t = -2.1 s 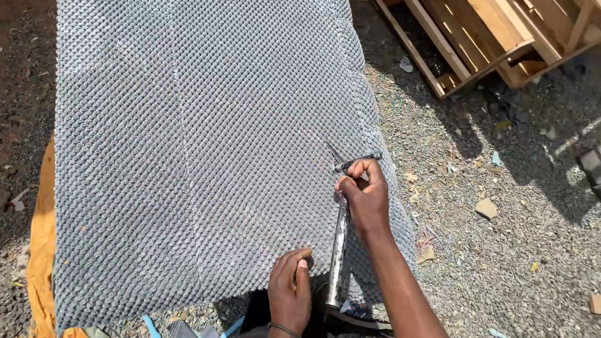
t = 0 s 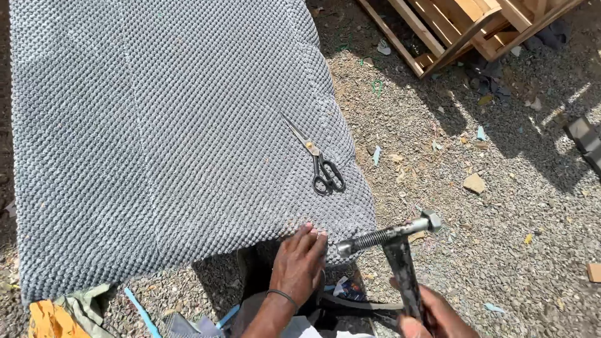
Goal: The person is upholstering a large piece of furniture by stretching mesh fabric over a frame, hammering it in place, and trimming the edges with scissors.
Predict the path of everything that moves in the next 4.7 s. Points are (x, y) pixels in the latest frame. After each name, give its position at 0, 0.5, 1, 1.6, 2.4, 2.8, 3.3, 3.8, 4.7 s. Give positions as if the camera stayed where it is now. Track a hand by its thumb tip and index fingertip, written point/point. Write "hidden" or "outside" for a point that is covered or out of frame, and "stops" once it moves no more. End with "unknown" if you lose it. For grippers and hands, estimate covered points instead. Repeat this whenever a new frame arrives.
black metal hammer with bolt head: hidden (352, 258) (352, 256) (362, 260) (352, 260) (350, 263) (380, 268) (368, 265) (365, 266)
left hand: (322, 268)/(325, 235) (335, 282)/(327, 245) (336, 288)/(326, 250) (337, 284)/(329, 245) (333, 287)/(327, 248) (335, 286)/(326, 249) (336, 279)/(328, 244) (341, 287)/(333, 242) (342, 285)/(333, 244)

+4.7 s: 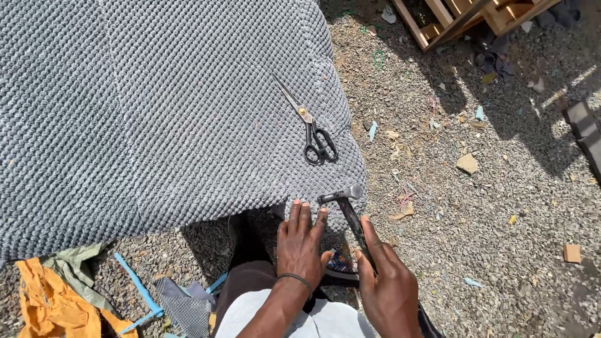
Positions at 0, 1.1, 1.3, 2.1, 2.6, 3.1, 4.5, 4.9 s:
black metal hammer with bolt head: (357, 230) (409, 254) (420, 259) (358, 217) (364, 223) (322, 179) (324, 186) (325, 196)
left hand: (332, 250)/(325, 209) (333, 245)/(327, 207) (331, 248)/(326, 207) (329, 250)/(325, 208) (274, 207)/(268, 185) (263, 198)/(264, 187) (260, 188)/(262, 191) (257, 185)/(266, 183)

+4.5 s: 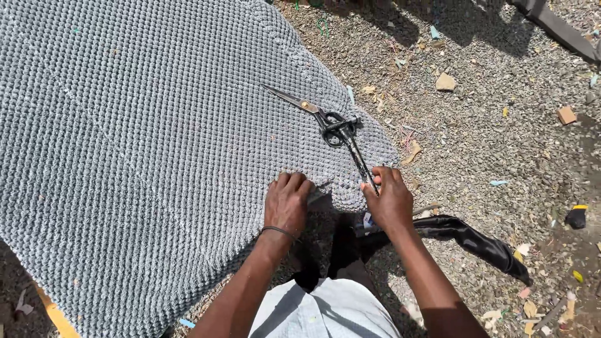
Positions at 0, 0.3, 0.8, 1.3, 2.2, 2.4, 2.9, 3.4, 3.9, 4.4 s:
black metal hammer with bolt head: (360, 161) (378, 167) (386, 194) (395, 222) (362, 196) (346, 200) (347, 201) (339, 191) (330, 154) (327, 157)
left hand: (306, 192)/(310, 193) (299, 191)/(307, 185) (310, 188)/(314, 187) (310, 183)/(314, 189) (310, 199)/(311, 196) (308, 200)/(310, 200) (308, 201)/(311, 198) (249, 235)/(245, 224) (235, 237)/(236, 230) (229, 246)/(232, 231)
right hand: (364, 187)/(374, 173) (381, 202)/(391, 178) unknown

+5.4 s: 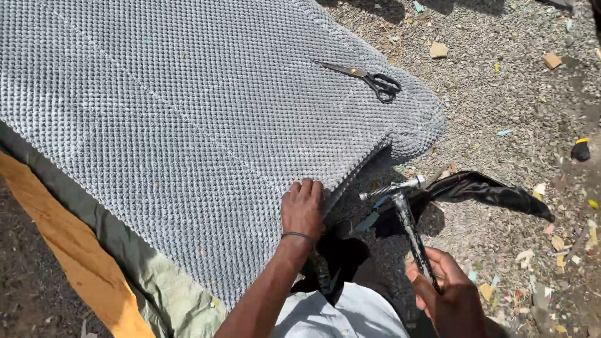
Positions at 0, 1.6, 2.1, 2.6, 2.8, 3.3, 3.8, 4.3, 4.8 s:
black metal hammer with bolt head: (414, 239) hidden hidden (401, 250) (396, 237) (382, 240) (369, 238) (352, 240) (350, 237)
left hand: (307, 208)/(316, 190) (296, 223)/(305, 212) (296, 218)/(304, 208) (297, 221)/(307, 219) (292, 228)/(307, 218) (301, 223)/(307, 218) (304, 237)/(313, 223) (311, 242)/(314, 229) (309, 239)/(314, 231)

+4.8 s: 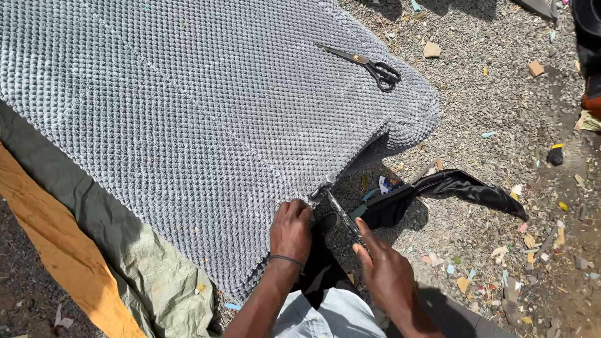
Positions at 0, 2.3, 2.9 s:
black metal hammer with bolt head: (346, 219) (456, 186) (403, 156)
left hand: (304, 221)/(309, 213) (340, 162)/(353, 151) (346, 180)/(353, 155)
right hand: (359, 250)/(362, 219) (463, 222)/(466, 200) (409, 188)/(418, 158)

